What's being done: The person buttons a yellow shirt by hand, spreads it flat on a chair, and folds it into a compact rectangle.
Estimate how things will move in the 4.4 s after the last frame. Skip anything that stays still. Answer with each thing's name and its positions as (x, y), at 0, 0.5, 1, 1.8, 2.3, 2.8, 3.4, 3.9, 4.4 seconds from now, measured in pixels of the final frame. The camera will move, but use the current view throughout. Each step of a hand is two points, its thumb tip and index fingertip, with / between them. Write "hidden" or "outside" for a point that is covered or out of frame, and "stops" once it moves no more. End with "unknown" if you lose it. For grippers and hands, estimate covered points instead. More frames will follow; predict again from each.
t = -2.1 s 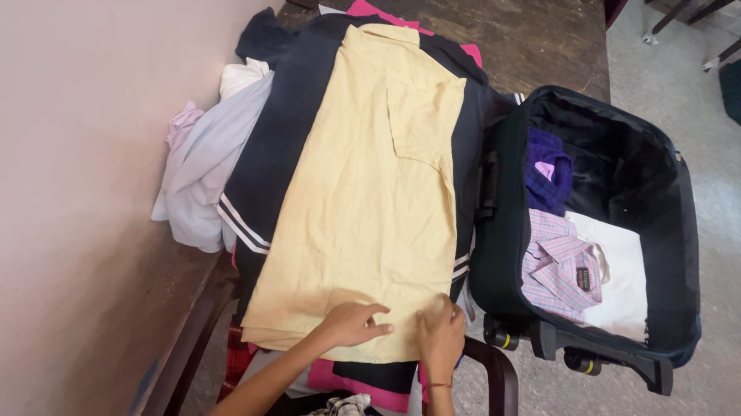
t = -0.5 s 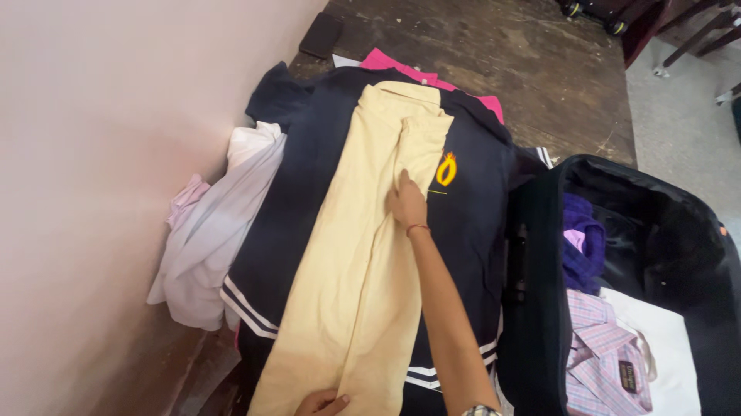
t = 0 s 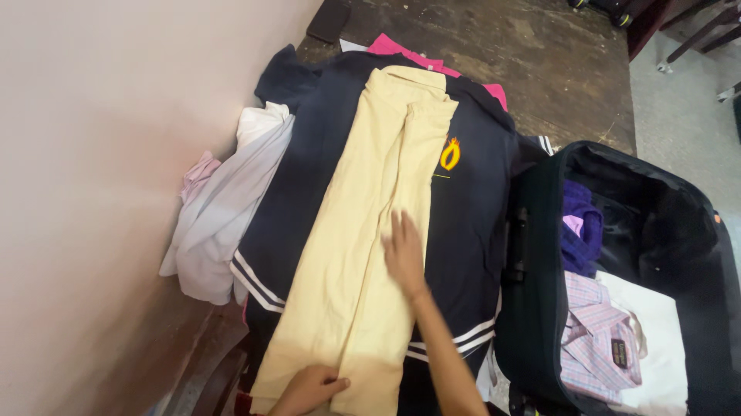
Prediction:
yellow button-up shirt: (368, 237) (363, 242) (363, 249) (369, 245) (365, 247) (370, 232) (371, 227) (370, 221) (374, 237)
left hand: (347, 383)/(334, 388) (341, 381)/(331, 385) (339, 378)/(318, 384) (307, 314)/(296, 294) (329, 200)/(319, 187) (345, 154)/(336, 159) (356, 128)/(341, 130) (347, 133)/(329, 120) (333, 253)/(316, 222)
right hand: (382, 236)/(394, 211) outside/(354, 391) (385, 392)/(400, 372) (397, 375)/(410, 359) (434, 254)/(438, 253) (427, 190)/(432, 197) (430, 172)/(446, 163) (425, 182)/(443, 170) (396, 290)/(424, 267)

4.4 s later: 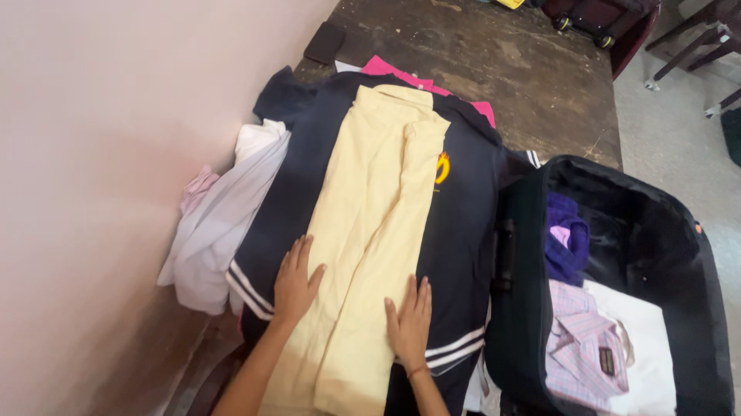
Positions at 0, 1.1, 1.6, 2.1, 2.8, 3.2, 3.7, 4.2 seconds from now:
yellow button-up shirt: (365, 248) (371, 277) (369, 273) (365, 271) (368, 247) (374, 222) stops
left hand: (324, 265)/(307, 235) outside/(323, 414) outside (262, 405)/(260, 394) (302, 339)/(300, 325) (324, 288)/(317, 281) (322, 274)/(306, 251) (346, 266)/(336, 254)
right hand: (387, 300)/(414, 276) outside outside outside (413, 341)/(408, 335) (416, 302)/(419, 298) (433, 286)/(434, 276) (434, 293)/(434, 283)

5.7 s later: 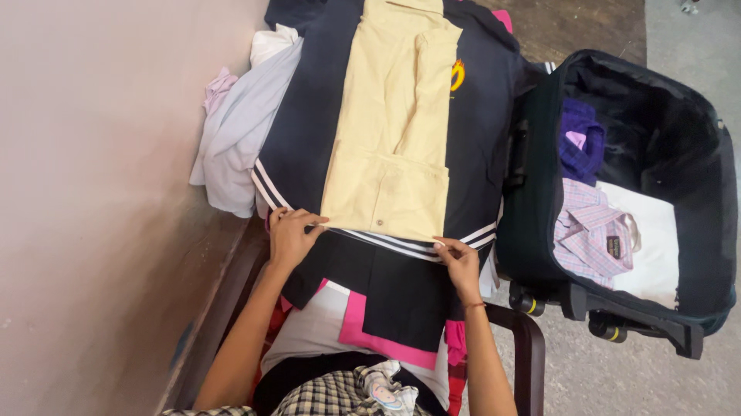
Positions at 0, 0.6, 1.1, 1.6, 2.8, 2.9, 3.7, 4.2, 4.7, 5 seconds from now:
yellow button-up shirt: (391, 127) (382, 225) (383, 184) (381, 175) (380, 171) (381, 170) (377, 170) (369, 239) (375, 212) (373, 214)
left hand: (325, 227)/(324, 221) (313, 346)/(313, 336) (330, 189)/(336, 195) (339, 198)/(333, 198) (331, 215)/(320, 210) (329, 221)/(317, 210) (323, 257)/(326, 228) (306, 311)/(312, 302) (306, 183)/(319, 192) (325, 212)/(316, 214)
right hand: (435, 246)/(435, 239) (440, 361)/(436, 355) (459, 210)/(456, 208) (431, 220)/(437, 223) (428, 217)/(442, 211) (431, 219)/(446, 213) (420, 257)/(423, 238) (422, 331)/(420, 320) (460, 209)/(451, 210) (423, 230)/(430, 230)

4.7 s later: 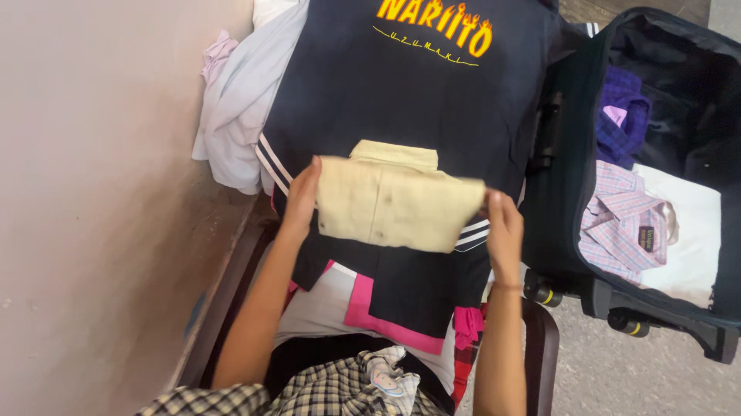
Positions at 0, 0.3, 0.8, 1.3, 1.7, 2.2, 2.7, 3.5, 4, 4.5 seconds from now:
yellow button-up shirt: (394, 199) (392, 199) (391, 201) (390, 201) (398, 203) (408, 240) (406, 241) (411, 244) (411, 243) (405, 248)
left hand: (319, 167)/(333, 175) (339, 197)/(330, 197) (341, 205)/(327, 196) (349, 191)/(330, 185) (353, 199)/(351, 184) (327, 239)/(337, 238) (347, 245)/(342, 229) (344, 261)/(346, 234) (345, 255)/(337, 223) (339, 255)/(335, 247)
right hand: (490, 201)/(478, 200) (445, 220)/(452, 219) (442, 224)/(451, 229) (440, 203)/(455, 204) (452, 219)/(454, 209) (469, 280)/(460, 272) (457, 275)/(460, 274) (457, 291)/(467, 286) (461, 291)/(467, 286) (458, 301)/(457, 295)

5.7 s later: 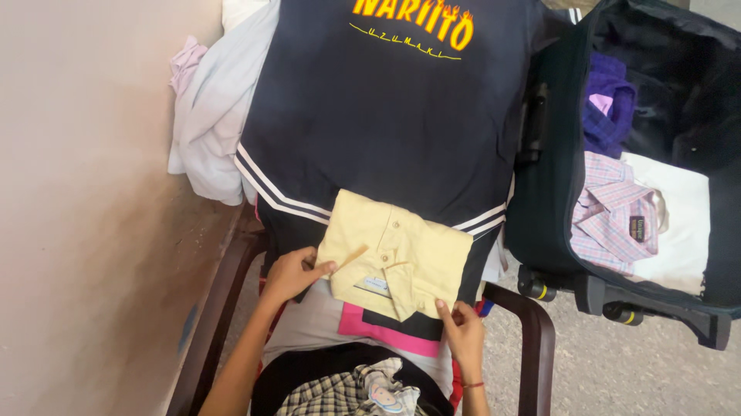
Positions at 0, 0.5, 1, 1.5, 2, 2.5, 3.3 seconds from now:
yellow button-up shirt: (394, 253) (392, 258) (396, 257) (390, 248) (388, 255) (384, 266) (381, 261)
left hand: (334, 267)/(316, 269) (331, 270)/(320, 242) (355, 210)/(343, 200) (355, 196)/(338, 196) (346, 239)/(337, 239) (346, 245)/(330, 240) (338, 240)/(323, 225)
right hand: (441, 302)/(448, 318) (454, 294)/(459, 293) (480, 244)/(461, 244) (475, 235)/(463, 241) (441, 261)/(453, 262) (434, 272)/(465, 249) (431, 255)/(439, 240)

